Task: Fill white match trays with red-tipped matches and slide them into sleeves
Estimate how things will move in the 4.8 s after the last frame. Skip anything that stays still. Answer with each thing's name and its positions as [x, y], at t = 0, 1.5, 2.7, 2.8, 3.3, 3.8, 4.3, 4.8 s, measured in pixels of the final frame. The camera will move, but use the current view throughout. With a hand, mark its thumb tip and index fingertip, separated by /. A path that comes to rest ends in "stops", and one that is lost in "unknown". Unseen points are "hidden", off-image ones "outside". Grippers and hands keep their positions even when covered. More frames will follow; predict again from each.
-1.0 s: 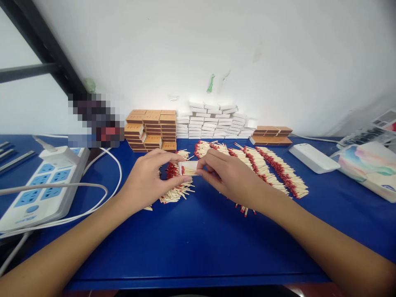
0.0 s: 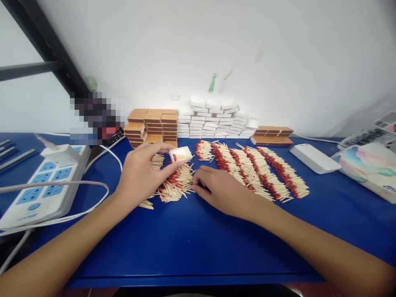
white match tray: [181, 154] [192, 171] [182, 156] stops
red-tipped matchstick: hidden hidden hidden hidden hidden hidden [194, 183] [199, 175]
left hand: [180, 162]/[175, 150] [193, 180]/[192, 163] [182, 163]/[176, 150] [182, 163]/[176, 150] [183, 165]/[176, 151] stops
right hand: [197, 184]/[199, 189] [203, 171]/[203, 173] [193, 188]/[192, 191] [193, 188]/[192, 192] [198, 184]/[200, 187] [199, 183]/[201, 181] [202, 181]/[202, 183] [210, 173]/[211, 177]

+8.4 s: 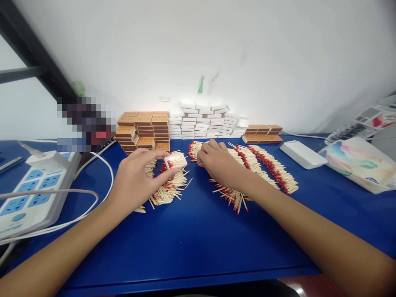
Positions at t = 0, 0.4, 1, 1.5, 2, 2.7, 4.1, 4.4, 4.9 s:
white match tray: [175, 161] [174, 161] [174, 161] [174, 161] [175, 162] [182, 170] [175, 161] [175, 161] [178, 166]
red-tipped matchstick: hidden [197, 167] [195, 165] [194, 169] [193, 163] [184, 167] hidden hidden hidden
left hand: [177, 169]/[169, 157] [176, 168]/[168, 156] [176, 168]/[168, 156] [176, 169]/[168, 157] [177, 171]/[169, 157] [183, 178]/[177, 162] [177, 169]/[169, 157] [177, 169]/[170, 158] [179, 174]/[173, 160]
right hand: [204, 161]/[202, 165] [202, 162]/[201, 164] [200, 162]/[199, 161] [199, 166]/[196, 169] [197, 161]/[199, 164] [191, 161]/[190, 164] [203, 160]/[205, 164] [202, 161]/[205, 166] [200, 157]/[201, 163]

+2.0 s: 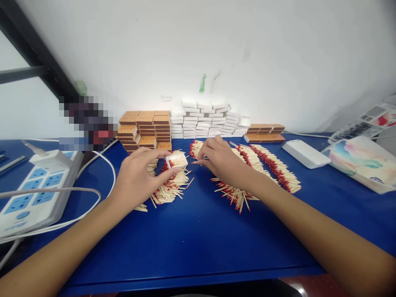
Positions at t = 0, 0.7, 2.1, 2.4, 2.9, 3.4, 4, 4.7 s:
white match tray: [176, 161] [183, 169] [176, 160] [177, 160] [179, 165] [185, 171] [179, 164] [177, 163]
red-tipped matchstick: [195, 162] [186, 165] hidden hidden hidden hidden hidden hidden
left hand: [179, 169]/[170, 156] [184, 177]/[178, 161] [178, 167]/[170, 156] [179, 167]/[171, 156] [181, 173]/[174, 159] [186, 180]/[182, 163] [182, 171]/[175, 159] [180, 170]/[171, 157]
right hand: [198, 160]/[200, 162] [193, 160]/[192, 162] [204, 159]/[206, 163] [204, 160]/[206, 164] [202, 156]/[202, 161] [193, 165]/[192, 168] [205, 155]/[205, 161] [205, 161]/[206, 164]

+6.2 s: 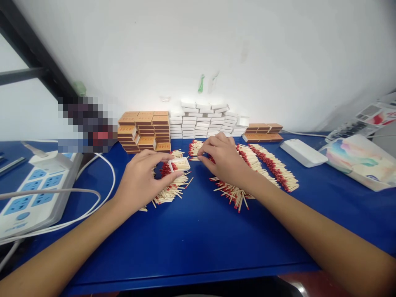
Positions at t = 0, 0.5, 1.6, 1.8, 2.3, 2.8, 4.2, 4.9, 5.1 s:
red-tipped matchstick: hidden hidden hidden hidden hidden hidden hidden [202, 167] [194, 170]
right hand: [200, 155]/[200, 159] [198, 160]/[200, 163] [201, 155]/[200, 158] [202, 159]/[202, 161] [197, 154]/[199, 157] [203, 147]/[202, 151] [199, 159]/[201, 162] [202, 161]/[200, 163] [203, 162]/[205, 166]

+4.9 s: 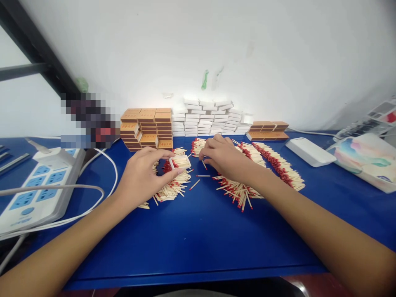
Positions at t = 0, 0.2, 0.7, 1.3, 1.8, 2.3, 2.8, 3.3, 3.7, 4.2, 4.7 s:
white match tray: [180, 163] [179, 162] [179, 161] [179, 162] [188, 170] [180, 162] [181, 163] [187, 169] [182, 163] stops
red-tipped matchstick: [204, 165] [196, 167] [201, 173] [200, 163] hidden hidden hidden hidden hidden hidden hidden
left hand: [183, 170]/[175, 158] [183, 170]/[175, 157] [182, 170]/[174, 157] [183, 171]/[175, 157] [187, 178]/[182, 163] [182, 168]/[174, 158] [183, 170]/[174, 159] [188, 177]/[181, 162] [185, 170]/[175, 160] stops
right hand: [204, 159]/[202, 161] [206, 160]/[207, 164] [210, 170]/[212, 173] [209, 161]/[210, 165] [196, 164]/[196, 170] [206, 154]/[206, 158] [204, 155]/[207, 160] [192, 163]/[194, 165] [206, 152]/[205, 155] [205, 154]/[203, 157] [201, 155]/[203, 159]

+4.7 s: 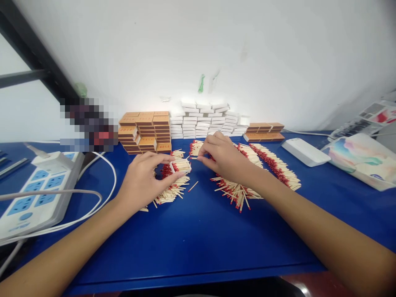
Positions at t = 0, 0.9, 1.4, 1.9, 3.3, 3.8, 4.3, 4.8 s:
white match tray: [181, 167] [187, 171] [186, 172] [186, 171] [176, 159] stops
red-tipped matchstick: [193, 186] [193, 186] [193, 186] [193, 186] [193, 177] hidden hidden hidden
left hand: [184, 174]/[175, 162] [186, 180]/[180, 165] [186, 180]/[181, 166] [186, 181]/[182, 166] [180, 166]/[170, 158] stops
right hand: [200, 157]/[202, 161] [189, 165]/[192, 167] [196, 165]/[198, 168] [190, 169]/[193, 171] [200, 174]/[204, 178] [191, 159]/[197, 165] [191, 165]/[198, 174] [199, 163]/[205, 167]

